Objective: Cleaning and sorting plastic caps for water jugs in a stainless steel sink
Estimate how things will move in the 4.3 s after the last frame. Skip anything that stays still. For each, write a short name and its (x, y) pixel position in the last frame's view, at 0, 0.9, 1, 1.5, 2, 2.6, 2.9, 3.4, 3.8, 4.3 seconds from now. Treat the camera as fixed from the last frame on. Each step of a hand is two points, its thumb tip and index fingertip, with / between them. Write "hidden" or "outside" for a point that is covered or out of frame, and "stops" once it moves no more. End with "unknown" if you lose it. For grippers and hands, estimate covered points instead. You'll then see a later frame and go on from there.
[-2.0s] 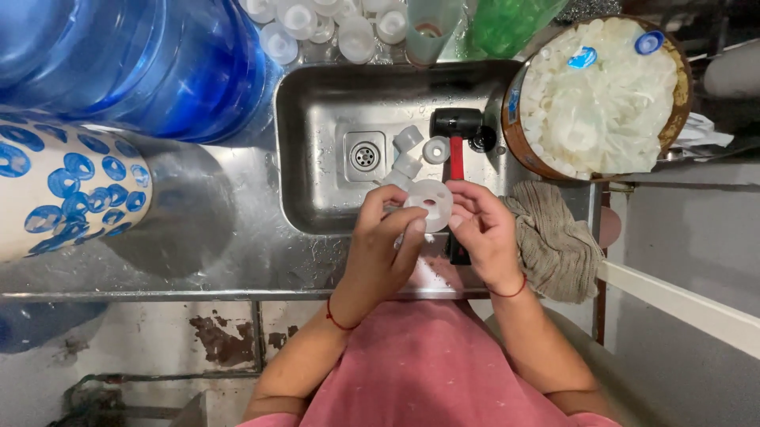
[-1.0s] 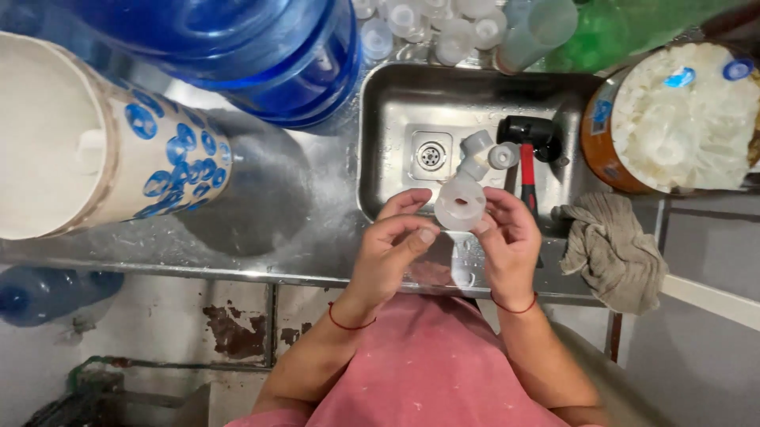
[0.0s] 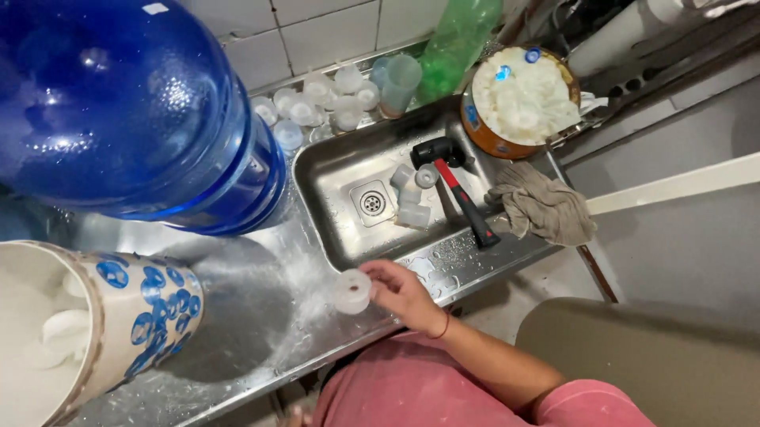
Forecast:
translucent white jug cap: (351, 291) (415, 282) (418, 275) (412, 252) (348, 302) (220, 371) outside hidden hidden hidden
translucent white jug cap: (405, 216) (405, 216) (405, 216) (405, 216) (405, 216) (405, 216) (405, 216) (405, 216) (403, 214) (382, 230)
left hand: (302, 396)/(305, 390) (433, 286)/(399, 268) (436, 278)/(404, 263) (388, 243)/(407, 244) (335, 283)/(360, 288) (259, 368)/(205, 374) outside (371, 248)/(368, 235) (417, 209)/(395, 210) (399, 240)/(390, 241)
right hand: (365, 290)/(358, 271) (488, 104)/(483, 100) (491, 101)/(491, 98) (434, 253)/(430, 241) (347, 308)/(336, 281) (351, 299)/(343, 282) (374, 304)/(367, 290) (441, 280)/(433, 269) (517, 230)/(509, 222) (489, 79)/(489, 69)

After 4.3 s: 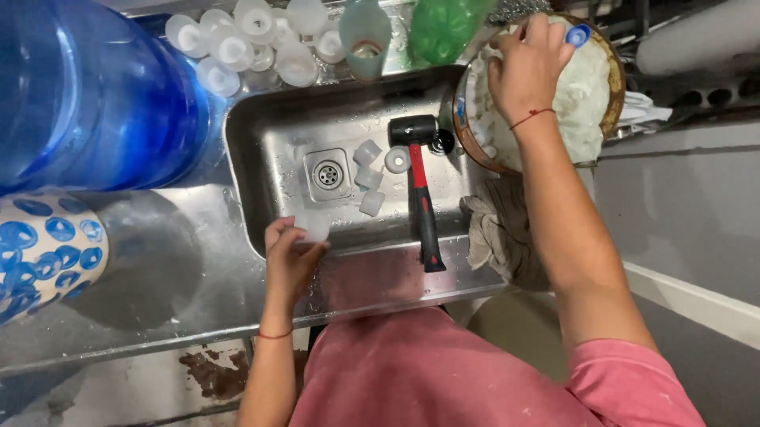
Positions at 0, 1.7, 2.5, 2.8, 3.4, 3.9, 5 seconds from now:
translucent white jug cap: (311, 227) (179, 303) (179, 319) outside hidden hidden hidden
translucent white jug cap: (372, 203) (372, 203) (372, 203) (372, 203) (372, 203) (371, 194) (305, 239)
left hand: (325, 246)/(312, 245) (141, 305)/(184, 291) (182, 290)/(203, 301) outside outside (387, 202)/(358, 195) (312, 260)/(306, 254)
right hand: (496, 67)/(500, 53) (377, 182)/(382, 175) (134, 345)/(126, 319) (200, 332)/(190, 306) (377, 305)/(364, 296) (489, 282)/(479, 264) (531, 22)/(549, 19)

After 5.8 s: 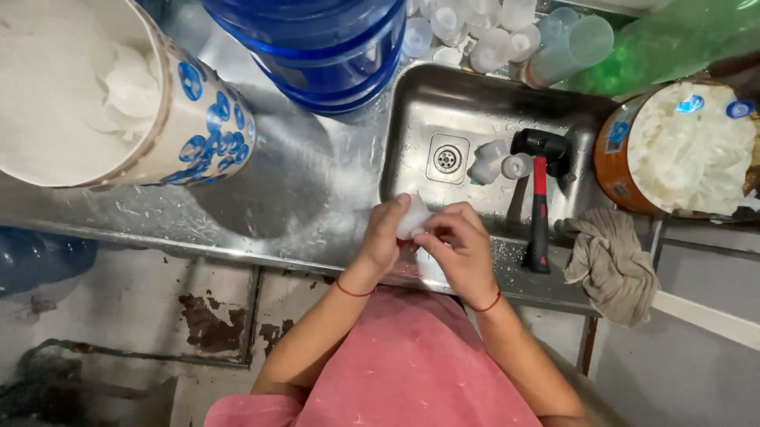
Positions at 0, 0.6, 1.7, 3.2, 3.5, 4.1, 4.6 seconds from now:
translucent white jug cap: (411, 215) (324, 218) hidden hidden hidden hidden hidden
translucent white jug cap: (517, 166) (517, 166) (517, 166) (460, 205) (465, 203) (442, 214) (379, 226)
left hand: (402, 196)/(421, 216) (318, 200)/(340, 213) (525, 143)/(535, 123) (450, 213)/(449, 213) (456, 214)/(453, 212) (425, 193)/(447, 223) (381, 204)/(392, 230)
right hand: (417, 234)/(426, 218) (312, 227)/(317, 204) (514, 290)/(509, 277) (690, 87)/(690, 90) (670, 96)/(680, 92) (639, 164)/(648, 145) (378, 246)/(403, 219)

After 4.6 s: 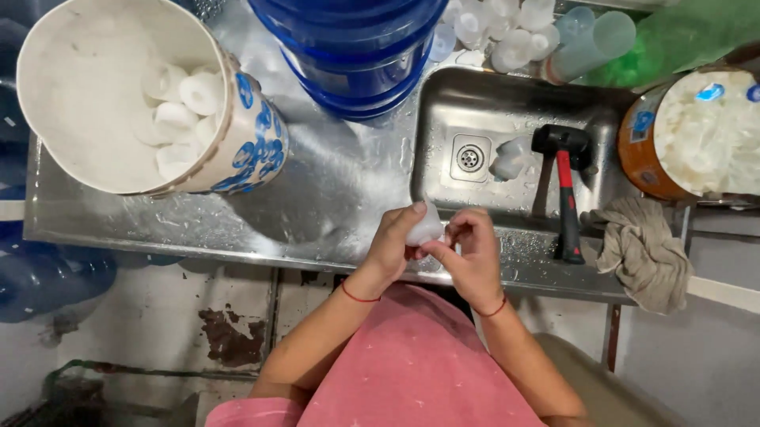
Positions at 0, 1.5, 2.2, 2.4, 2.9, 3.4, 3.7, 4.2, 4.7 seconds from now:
translucent white jug cap: (506, 167) (506, 167) (491, 203) (481, 213) (485, 200) (437, 215) (398, 221) (360, 231) (138, 158)
small white cap plug: hidden hidden hidden hidden (624, 184) (453, 240) hidden hidden hidden
left hand: (424, 205)/(434, 229) (503, 185)/(495, 177) (518, 199)/(514, 197) (517, 200)/(501, 207) (495, 197)/(505, 190) (436, 194)/(451, 213) (388, 200)/(397, 222) (355, 212)/(362, 242) (140, 177)/(72, 149)
right hand: (425, 245)/(449, 217) (549, 274)/(544, 260) (739, 82)/(741, 74) (692, 83)/(693, 78) (621, 178)/(632, 173) (447, 252)/(455, 233) (390, 246)/(407, 234) (329, 244)/(331, 210) (402, 235)/(410, 201)

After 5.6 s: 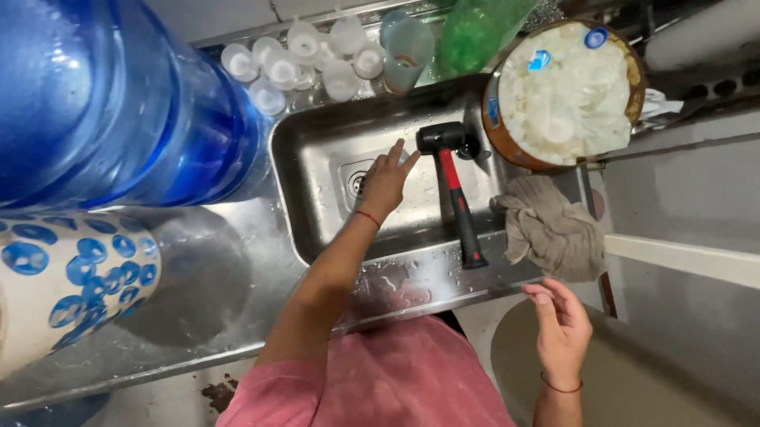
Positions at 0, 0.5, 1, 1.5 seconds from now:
translucent white jug cap: (394, 193) (388, 216) (378, 239) (386, 247)
left hand: (386, 185)/(414, 158) (402, 218)/(385, 201) (402, 240)/(367, 225) (408, 250)/(376, 230)
right hand: (542, 294)/(542, 281) (592, 53)/(591, 46) (546, 47)/(547, 39) (528, 83)/(521, 77)

